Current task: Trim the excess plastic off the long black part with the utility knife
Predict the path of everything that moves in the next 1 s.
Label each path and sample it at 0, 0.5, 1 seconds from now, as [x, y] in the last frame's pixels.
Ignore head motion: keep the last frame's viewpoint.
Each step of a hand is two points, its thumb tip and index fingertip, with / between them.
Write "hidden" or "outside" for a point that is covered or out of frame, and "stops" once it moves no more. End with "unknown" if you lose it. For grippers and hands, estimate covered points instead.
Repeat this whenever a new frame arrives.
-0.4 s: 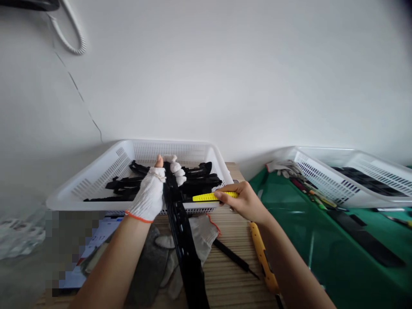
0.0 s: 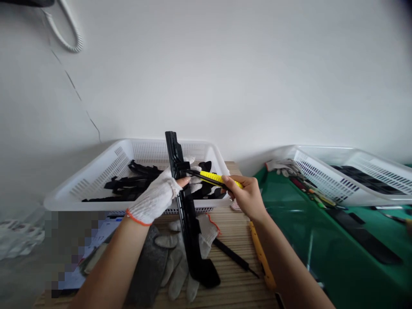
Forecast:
yellow utility knife: [216, 179] [208, 192] [212, 194]
left hand: [197, 174]/[195, 163] [180, 167]/[187, 165] [175, 174]/[180, 165]
right hand: [222, 174]/[223, 194] [209, 187]/[210, 200] [214, 195]/[218, 208]

